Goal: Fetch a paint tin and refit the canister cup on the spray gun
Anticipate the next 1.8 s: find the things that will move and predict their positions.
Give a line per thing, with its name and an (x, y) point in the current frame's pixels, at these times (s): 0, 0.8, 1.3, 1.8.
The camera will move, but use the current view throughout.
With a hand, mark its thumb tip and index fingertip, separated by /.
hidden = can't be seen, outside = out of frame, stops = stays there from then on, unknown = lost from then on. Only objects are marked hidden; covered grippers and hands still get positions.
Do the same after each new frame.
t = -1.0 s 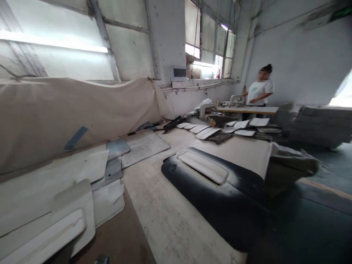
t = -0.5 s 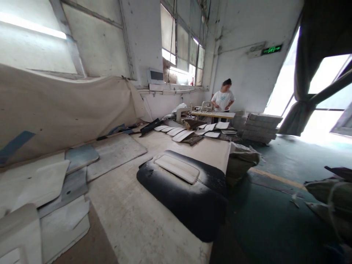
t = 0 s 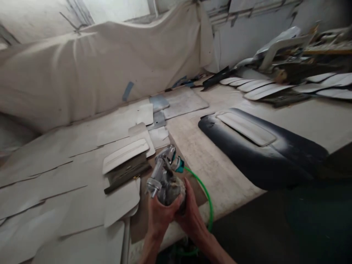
metal spray gun with canister cup and green hose: (167, 178) (169, 186) (174, 196) (173, 196)
left hand: (177, 194)/(166, 184) (181, 207)/(168, 191) (189, 215)/(170, 193) (185, 220)/(167, 196)
right hand: (172, 208)/(187, 183) (192, 263)/(188, 240) unknown

